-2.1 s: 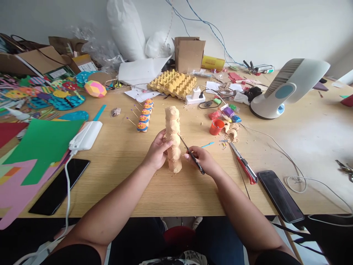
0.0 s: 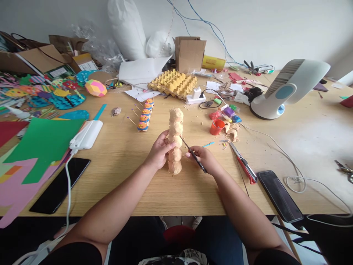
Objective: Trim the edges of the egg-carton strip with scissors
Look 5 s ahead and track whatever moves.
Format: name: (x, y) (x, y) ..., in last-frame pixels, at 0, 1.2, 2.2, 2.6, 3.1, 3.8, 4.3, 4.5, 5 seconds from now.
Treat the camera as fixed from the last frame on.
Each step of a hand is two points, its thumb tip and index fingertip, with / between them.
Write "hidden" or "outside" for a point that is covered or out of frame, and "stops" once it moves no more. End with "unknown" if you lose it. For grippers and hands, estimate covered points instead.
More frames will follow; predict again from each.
right hand: (182, 155)/(190, 157) (184, 152)/(192, 156) (183, 155)/(187, 153) (185, 151)/(191, 150) (184, 152)/(189, 150) (187, 151)/(189, 146) (187, 150)/(191, 146) (185, 154)/(189, 149) (187, 155)/(189, 149)

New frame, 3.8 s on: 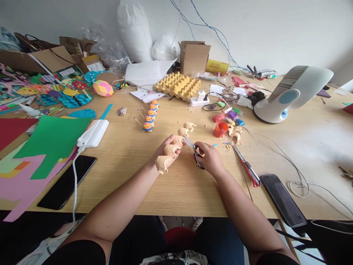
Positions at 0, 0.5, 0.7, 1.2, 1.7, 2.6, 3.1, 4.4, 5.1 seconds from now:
beige egg-carton strip: (175, 145) (179, 145) (181, 143) (184, 145) (187, 146) (188, 147) (188, 148) (188, 149) (188, 151)
left hand: (176, 133)/(180, 140) (178, 138)/(181, 132) (179, 139)/(180, 131) (181, 147)/(180, 132) (184, 150)/(183, 135) (185, 149)/(186, 138) stops

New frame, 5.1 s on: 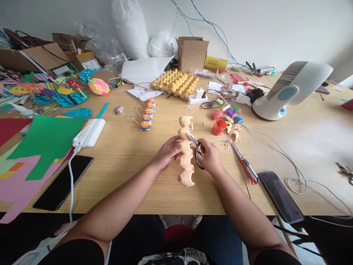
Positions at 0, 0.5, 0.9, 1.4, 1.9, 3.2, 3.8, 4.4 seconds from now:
beige egg-carton strip: (186, 149) (185, 150) (181, 147) (179, 144) (176, 144) (179, 146) stops
black-handled scissors: (196, 147) (197, 147) (202, 143) (196, 146) (199, 145) (207, 143) (198, 144) (200, 144)
left hand: (183, 145)/(185, 139) (183, 144)/(186, 139) (179, 140)/(184, 135) (177, 139)/(178, 131) (174, 138)/(180, 132) (177, 139)/(182, 133) (177, 139)/(180, 133) (176, 139)/(183, 134)
right hand: (192, 148)/(195, 146) (194, 147)/(196, 148) (195, 143)/(199, 145) (191, 147)/(195, 144) (192, 146)/(196, 142) (203, 137)/(197, 143) (195, 144)/(198, 141) (198, 144)/(199, 142)

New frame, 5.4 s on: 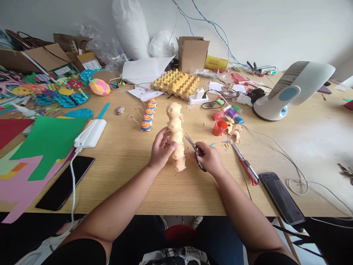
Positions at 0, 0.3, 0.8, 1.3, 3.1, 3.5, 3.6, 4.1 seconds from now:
beige egg-carton strip: (176, 136) (172, 128) (169, 137) (172, 141) hidden (175, 141) (175, 141) (176, 136)
left hand: (177, 142)/(171, 128) (182, 147)/(167, 130) (183, 145)/(173, 133) (185, 147)/(176, 138) unknown

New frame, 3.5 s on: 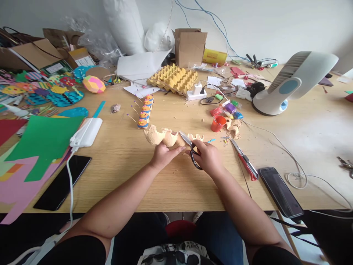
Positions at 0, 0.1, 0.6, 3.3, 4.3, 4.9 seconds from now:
left hand: (184, 146)/(177, 136) (183, 145)/(176, 134) (175, 141)/(169, 127) (167, 131)/(176, 127) (167, 131)/(179, 131) (168, 131)/(176, 127)

